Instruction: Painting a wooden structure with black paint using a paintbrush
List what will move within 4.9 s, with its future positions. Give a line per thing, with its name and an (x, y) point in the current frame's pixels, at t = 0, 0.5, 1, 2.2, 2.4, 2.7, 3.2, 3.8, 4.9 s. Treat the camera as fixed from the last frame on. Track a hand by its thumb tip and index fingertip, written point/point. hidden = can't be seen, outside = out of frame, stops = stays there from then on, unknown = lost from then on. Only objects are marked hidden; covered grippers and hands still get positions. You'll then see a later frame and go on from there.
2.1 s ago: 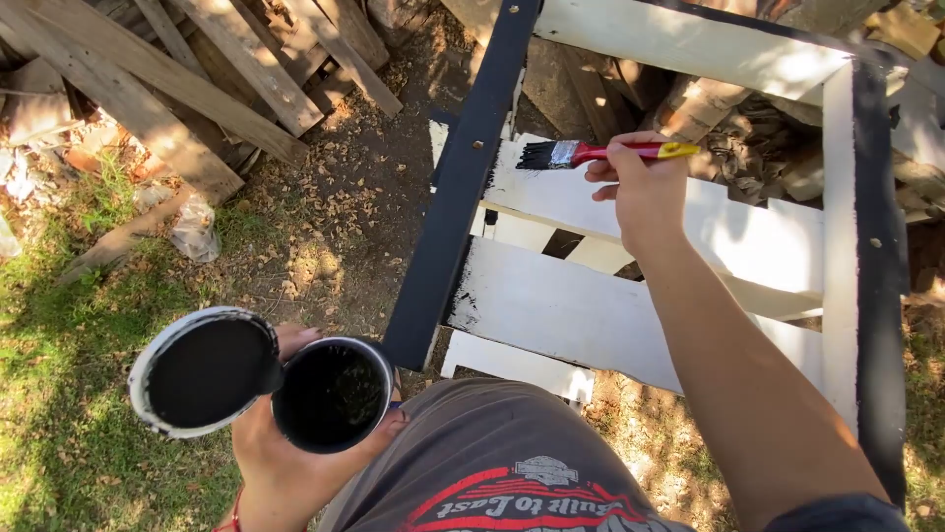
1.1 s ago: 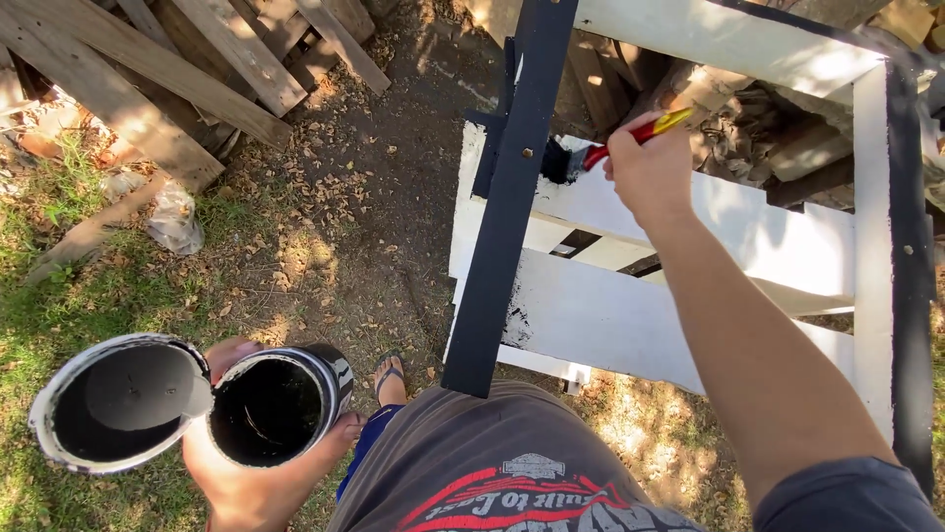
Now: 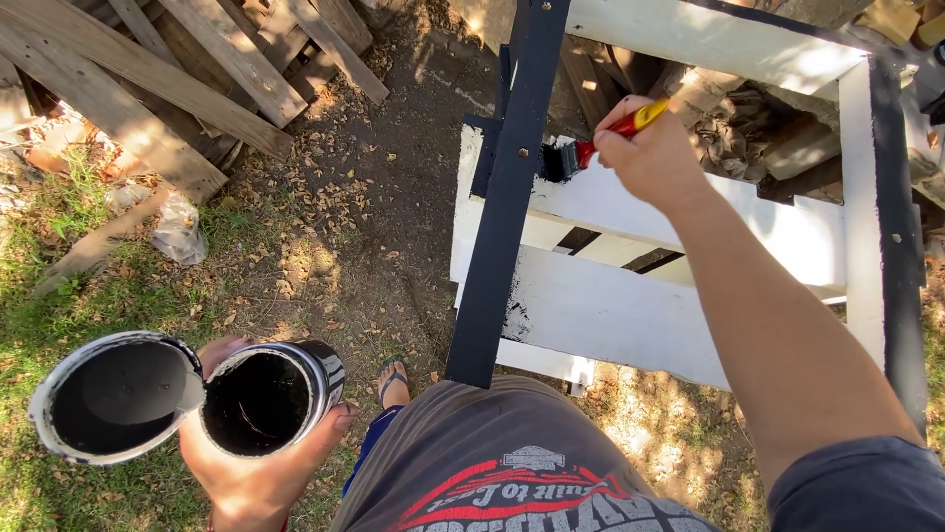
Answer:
paintbrush with red and yellow handle: (594, 145) (604, 111) (638, 101) (589, 117) (591, 131) (616, 121) (612, 155) (653, 144) (614, 108)
can of black paint with attached lid: (263, 399) (257, 403) (260, 404) (176, 312) (162, 286) (162, 279) (141, 264) (134, 262) (129, 251)
left hand: (341, 412)/(244, 345) (339, 415)/(243, 353) (337, 411)/(245, 351) (247, 338)/(179, 265) (232, 317)/(170, 239) (231, 310)/(174, 233) (215, 301)/(152, 220) (210, 294)/(142, 205) (209, 289)/(158, 208)
right hand: (602, 135)/(596, 137) (620, 101)/(615, 103) (653, 84)/(652, 91) (601, 109)/(591, 114) (605, 120)/(597, 138) (632, 113)/(622, 126) (618, 140)/(616, 146) (659, 123)/(665, 142) (622, 89)/(622, 108)

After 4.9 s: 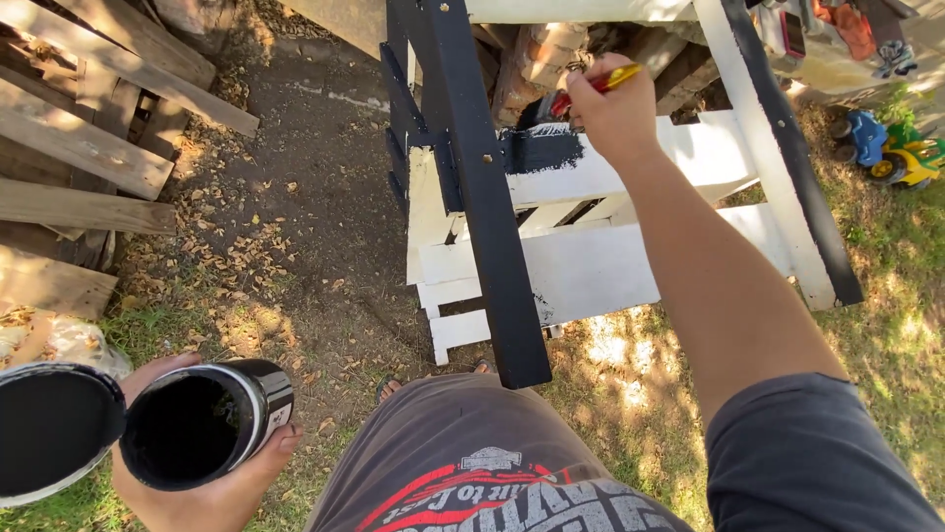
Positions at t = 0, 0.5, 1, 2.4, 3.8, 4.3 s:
paintbrush with red and yellow handle: (571, 98) (596, 109) (577, 102) (572, 118) (573, 103) (576, 139)
can of black paint with attached lid: (195, 424) (180, 437) (183, 433) (188, 435) (183, 456) (249, 462)
left hand: (290, 419)/(197, 366) (274, 420)/(178, 377) (274, 423)/(184, 381) (278, 426)/(182, 383) (272, 443)/(180, 405) (328, 449)/(240, 402)
right hand: (572, 79)/(580, 96) (603, 94)/(604, 112) (580, 87)/(587, 87) (581, 102)/(588, 111) (570, 82)/(581, 92) (575, 121)/(579, 132)

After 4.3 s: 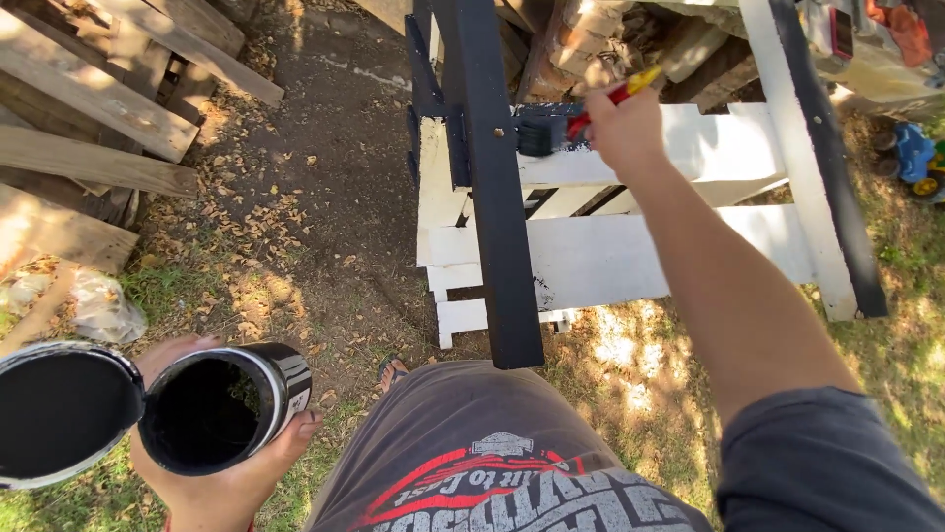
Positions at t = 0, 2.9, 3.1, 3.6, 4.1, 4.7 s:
paintbrush with red and yellow handle: (588, 117) (873, 376) (851, 373) (812, 370) (824, 364) (860, 372)
can of black paint with attached lid: (216, 408) (724, 336) (742, 342) (746, 321) (736, 320) (827, 368)
left hand: (298, 404)/(213, 348) (721, 339)/(701, 292) (739, 346)/(715, 292) (730, 320)/(715, 277) (724, 362)/(694, 268) (802, 423)/(821, 307)
right hand: (588, 98)/(591, 109) (928, 440)/(927, 422) (926, 424)/(902, 401) (823, 435)/(830, 409) (836, 412)/(849, 403) (924, 449)/(911, 408)

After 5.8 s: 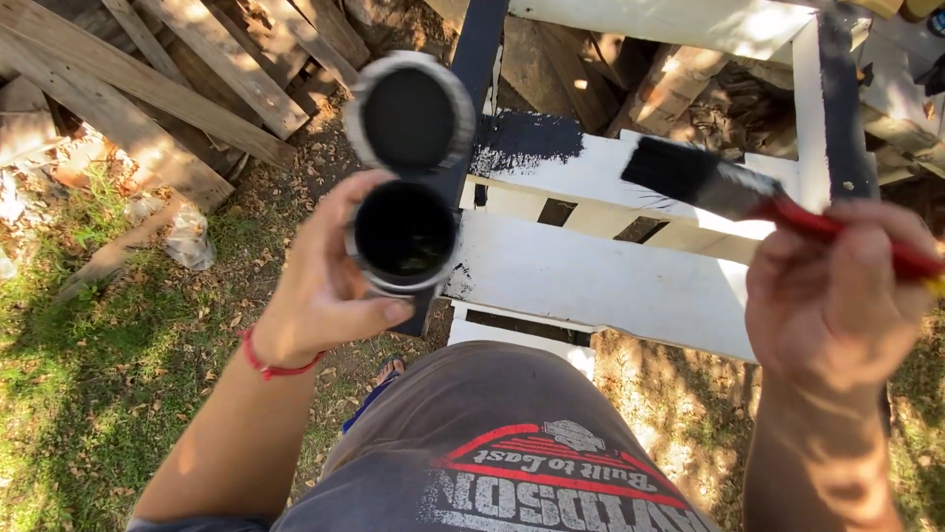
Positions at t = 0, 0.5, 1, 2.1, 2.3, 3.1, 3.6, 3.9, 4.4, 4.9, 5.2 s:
paintbrush with red and yellow handle: (783, 211) (586, 110) (562, 133) (554, 88) (545, 98) (580, 103) (611, 98) (519, 114) (526, 101) (541, 44) (527, 100)
can of black paint with attached lid: (405, 236) (273, 277) (233, 245) (177, 170) (179, 163) (181, 154) (176, 152) (186, 147) (180, 143) (169, 148) (166, 150)
left hand: (411, 308)/(408, 191) (295, 332)/(286, 235) (247, 288)/(246, 212) (172, 202)/(202, 147) (171, 193)/(204, 143) (174, 188)/(204, 136) (171, 185)/(203, 137) (179, 182)/(208, 131) (174, 179)/(206, 126) (166, 184)/(193, 128) (157, 186)/(190, 132)
right hand: (844, 219)/(819, 231) (605, 92)/(593, 102) (557, 117)/(570, 151) (564, 73)/(553, 93) (548, 85)/(539, 110) (588, 94)/(583, 102) (621, 85)/(617, 103) (521, 102)/(520, 126) (528, 93)/(527, 99) (544, 41)/(539, 55) (529, 81)/(529, 90)

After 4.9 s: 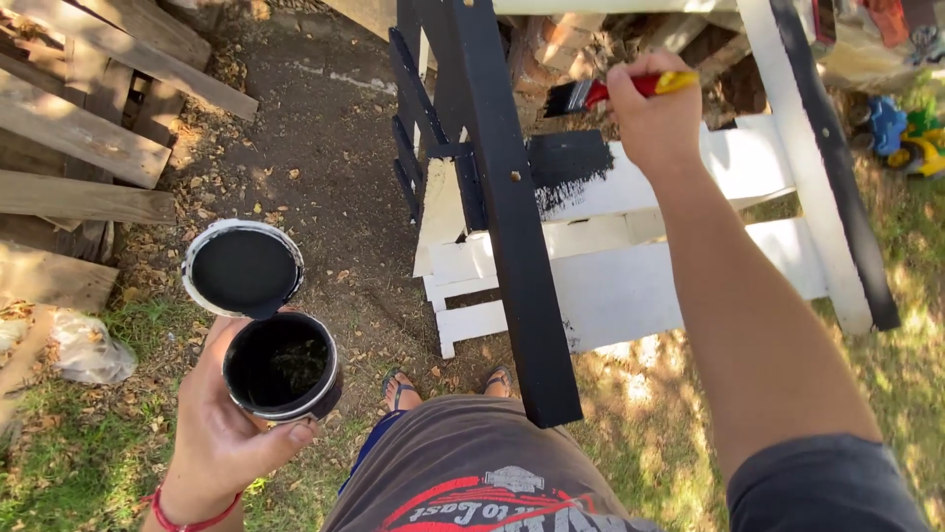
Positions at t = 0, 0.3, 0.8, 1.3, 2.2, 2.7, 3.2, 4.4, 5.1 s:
paintbrush with red and yellow handle: (608, 90) (598, 148) (614, 117) (651, 144) (615, 191) (589, 179) (751, 160) (877, 404) (944, 351)
can of black paint with attached lid: (282, 366) (283, 372) (277, 383) (279, 387) (308, 399) (338, 416) (457, 457) (800, 390) (793, 375)
left hand: (311, 414)/(287, 324) (309, 425)/(286, 331) (306, 431)/(284, 335) (310, 437)/(287, 339) (338, 454)/(316, 361) (370, 474)/(342, 381) (495, 508)/(439, 395) (799, 398)/(790, 351) (797, 392)/(771, 335)
right hand: (607, 84)/(612, 104) (595, 128)/(600, 138) (620, 101)/(630, 125) (650, 128)/(646, 152) (620, 171)/(625, 187) (584, 170)/(596, 187) (751, 148)/(753, 162) outside/(911, 410) outside

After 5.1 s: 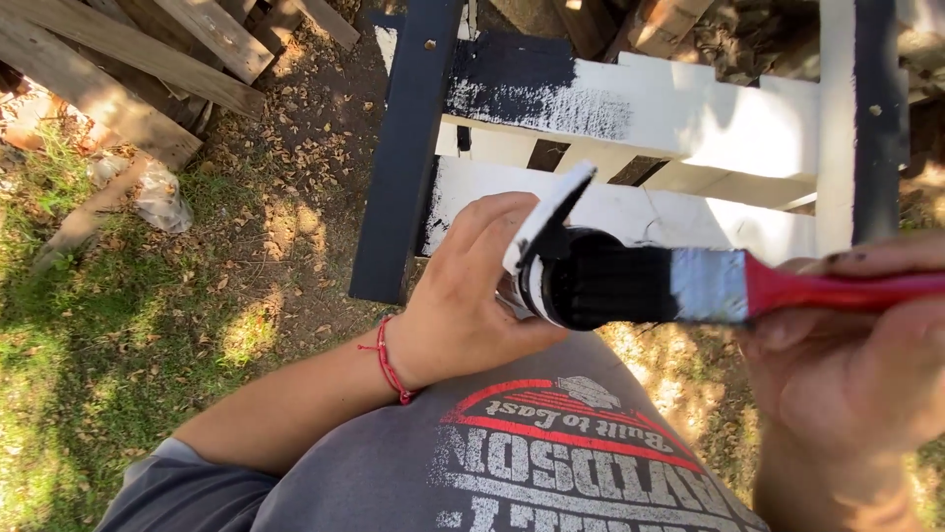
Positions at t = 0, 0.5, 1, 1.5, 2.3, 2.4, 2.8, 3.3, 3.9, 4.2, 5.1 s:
paintbrush with red and yellow handle: (775, 288) (859, 80) (720, 72) (661, 32) outside (652, 19) (640, 22) (631, 59) (689, 33) (676, 30) outside
can of black paint with attached lid: (573, 278) (514, 281) (497, 311) (476, 311) (452, 316) (451, 313) (452, 315) (453, 314) (444, 314) (443, 312) (431, 313)
left hand: (580, 307)/(552, 212) (537, 317)/(504, 225) (515, 341)/(485, 246) (494, 341)/(459, 246) (472, 343)/(437, 250) (470, 341)/(434, 249) (468, 343)/(431, 253) (470, 342)/(434, 250) (469, 336)/(431, 247) (462, 336)/(427, 247) (458, 339)/(414, 249)
right hand: (931, 316)/(838, 275) (919, 70)/(867, 70) (748, 52)/(720, 76) (666, 6)/(673, 25) outside/(622, 2) outside/(653, 19) (642, 9)/(645, 24) (649, 35)/(656, 57) (694, 14)/(704, 34) (674, 1)/(677, 22) outside

